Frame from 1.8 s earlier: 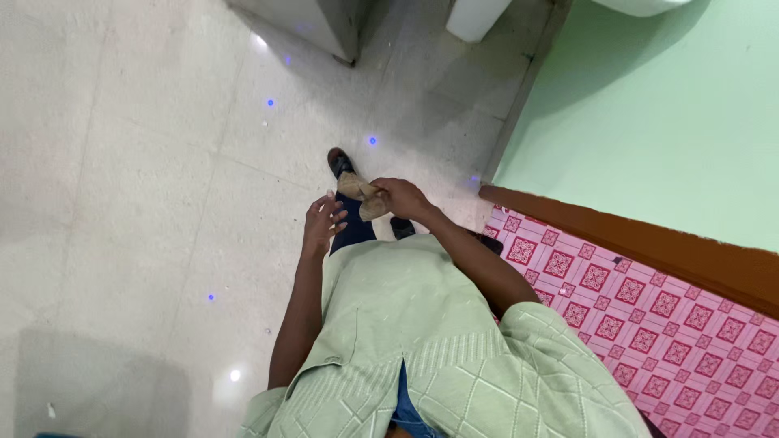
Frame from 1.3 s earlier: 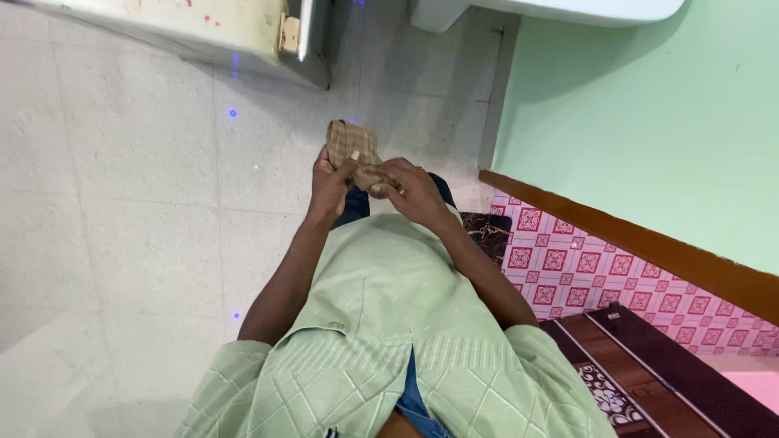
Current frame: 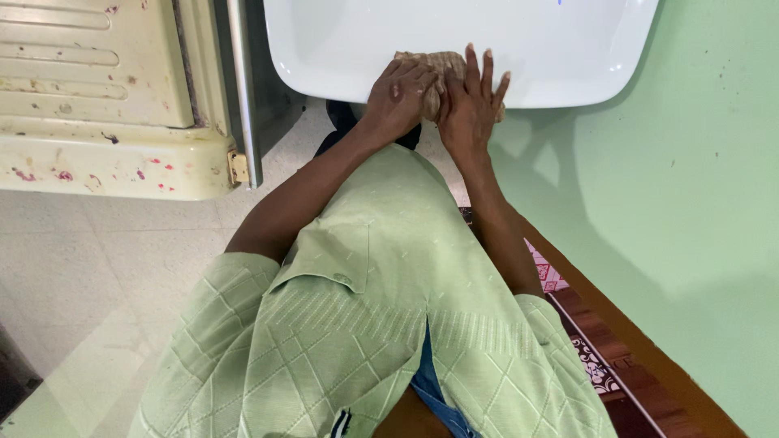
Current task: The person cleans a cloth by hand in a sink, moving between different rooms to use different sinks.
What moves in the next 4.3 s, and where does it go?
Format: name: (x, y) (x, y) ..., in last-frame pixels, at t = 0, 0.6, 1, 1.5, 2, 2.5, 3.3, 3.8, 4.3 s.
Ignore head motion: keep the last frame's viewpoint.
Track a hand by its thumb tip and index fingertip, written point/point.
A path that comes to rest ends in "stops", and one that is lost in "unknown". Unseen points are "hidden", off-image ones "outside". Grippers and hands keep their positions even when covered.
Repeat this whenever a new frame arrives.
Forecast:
brown checked cloth: (441, 73) (335, 58) (525, 56) (495, 50) (432, 39) (362, 35) outside hidden hidden
left hand: (421, 92)/(431, 71) (316, 75)/(321, 66) (509, 92)/(506, 65) (464, 75)/(466, 67) (414, 50)/(419, 65) (349, 59)/(349, 65) outside outside outside
right hand: (444, 85)/(447, 65) (340, 87)/(337, 58) (529, 79)/(528, 68) (499, 75)/(494, 61) (444, 66)/(436, 55) (377, 69)/(363, 49) outside outside outside

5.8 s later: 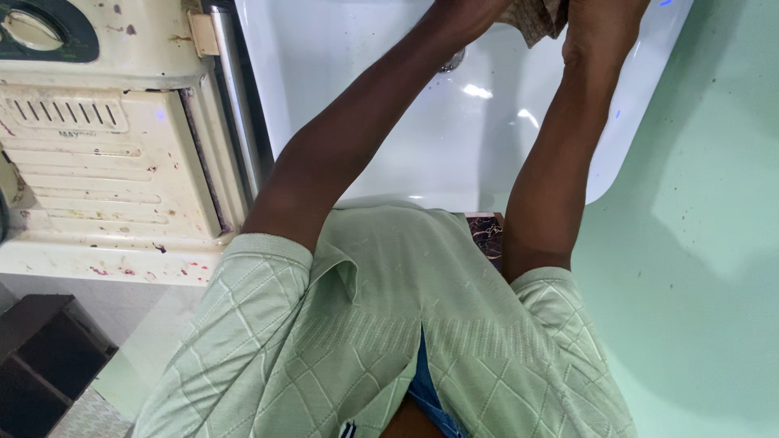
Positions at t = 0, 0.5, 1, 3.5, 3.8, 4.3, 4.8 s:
brown checked cloth: hidden hidden (485, 23) (331, 88) (335, 87) (338, 86) (344, 83)

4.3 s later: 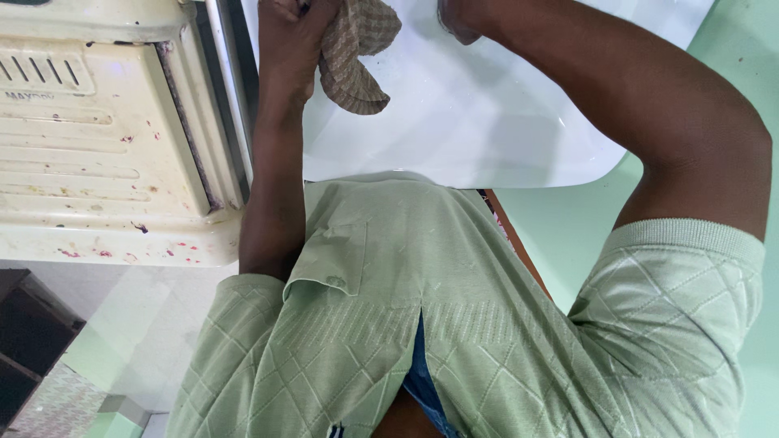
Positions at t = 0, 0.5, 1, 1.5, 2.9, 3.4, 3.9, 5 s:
brown checked cloth: (357, 51) (364, 47) (389, 49) (369, 39) (386, 39) (406, 39) (413, 45) (510, 137)
left hand: outside outside outside outside outside outside outside (483, 140)/(492, 112)

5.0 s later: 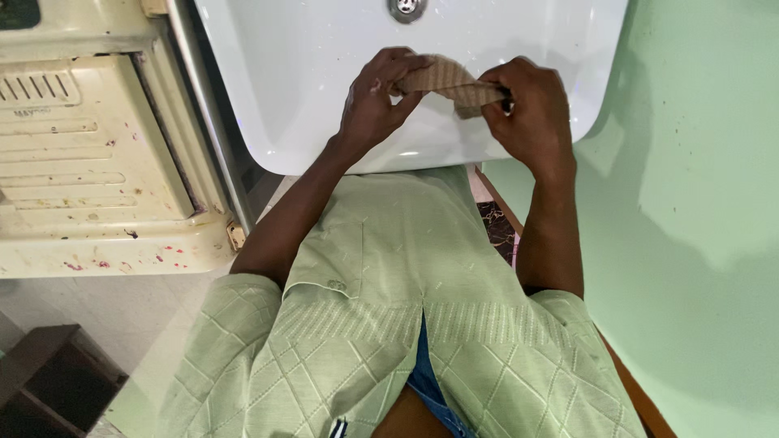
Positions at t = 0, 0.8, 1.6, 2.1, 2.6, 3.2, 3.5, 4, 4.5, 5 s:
brown checked cloth: (448, 82) (487, 122) (306, 140) (504, 124) (576, 71) outside outside outside outside outside
left hand: (425, 93)/(425, 59) (467, 150)/(475, 136) (307, 172)/(307, 169) (483, 150)/(482, 144) (552, 115)/(556, 104) (557, 71)/(571, 33) outside outside outside outside
right hand: (486, 102)/(484, 85) (478, 157)/(485, 137) (326, 174)/(320, 153) (502, 162)/(504, 143) (575, 118)/(577, 97) (578, 51)/(589, 20) outside outside outside outside

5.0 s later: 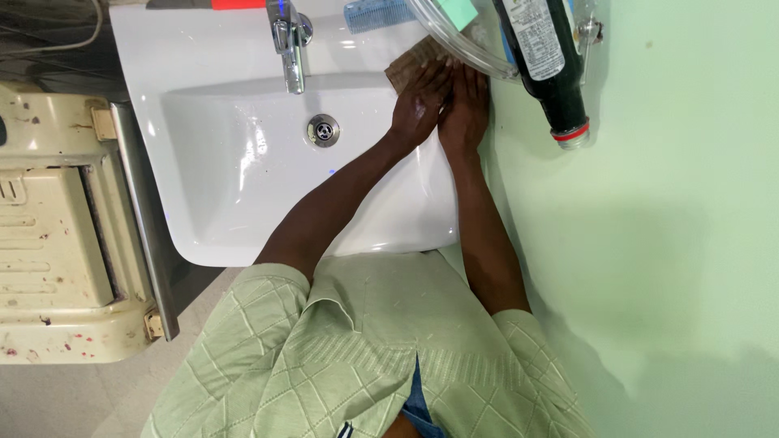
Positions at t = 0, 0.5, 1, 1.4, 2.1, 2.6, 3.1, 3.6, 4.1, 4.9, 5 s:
brown checked cloth: (421, 66) (435, 160) (376, 179) (397, 168) (370, 176) (251, 194) (300, 203) (254, 204) (206, 131) (162, 148) (155, 123)
left hand: (442, 93)/(452, 73) (425, 188)/(433, 174) (372, 204)/(381, 195) (391, 192)/(400, 183) (371, 197)/(373, 194) (257, 212)/(258, 205) (304, 221)/(310, 210) (257, 230)/(262, 226) (211, 164)/(209, 148) (159, 176)/(158, 156) (154, 157)/(152, 137)
right hand: (449, 90)/(457, 63) (434, 191)/(438, 173) (388, 209)/(387, 197) (401, 197)/(403, 187) (376, 201)/(380, 191) (263, 220)/(271, 210) (303, 229)/(315, 222) (272, 233)/(279, 226) (225, 173)/(213, 146) (195, 176)/(175, 152) (192, 162)/(173, 137)

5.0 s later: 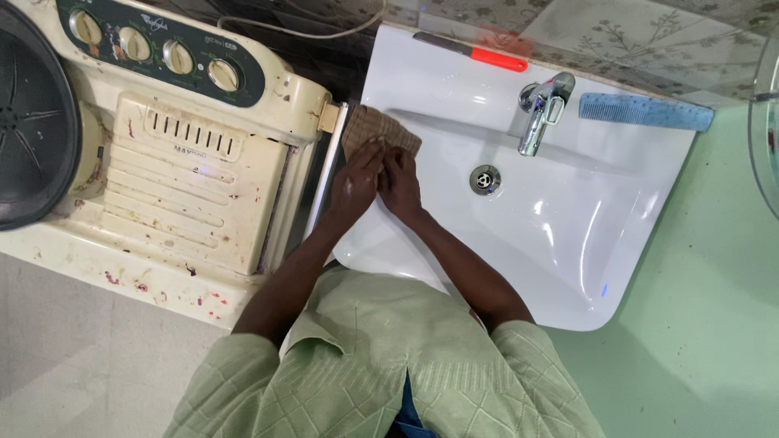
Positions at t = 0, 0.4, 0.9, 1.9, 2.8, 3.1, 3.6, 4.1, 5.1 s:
brown checked cloth: (381, 134) (379, 150) (384, 145) (547, 257) (435, 250) (484, 277) (357, 213) (363, 198) (485, 289)
left hand: (373, 164)/(381, 147) (373, 176)/(380, 164) (380, 175)/(387, 163) (534, 273)/(538, 263) (433, 271)/(432, 261) (468, 293)/(477, 286) (355, 242)/(358, 235) (353, 201)/(356, 200) (484, 309)/(486, 304)
right hand: (384, 175)/(383, 148) (381, 186)/(382, 161) (385, 177)/(388, 153) (545, 283)/(548, 276) (450, 278)/(451, 269) (487, 306)/(488, 294) (374, 242)/(372, 222) (380, 200)/(374, 191) (495, 315)/(496, 301)

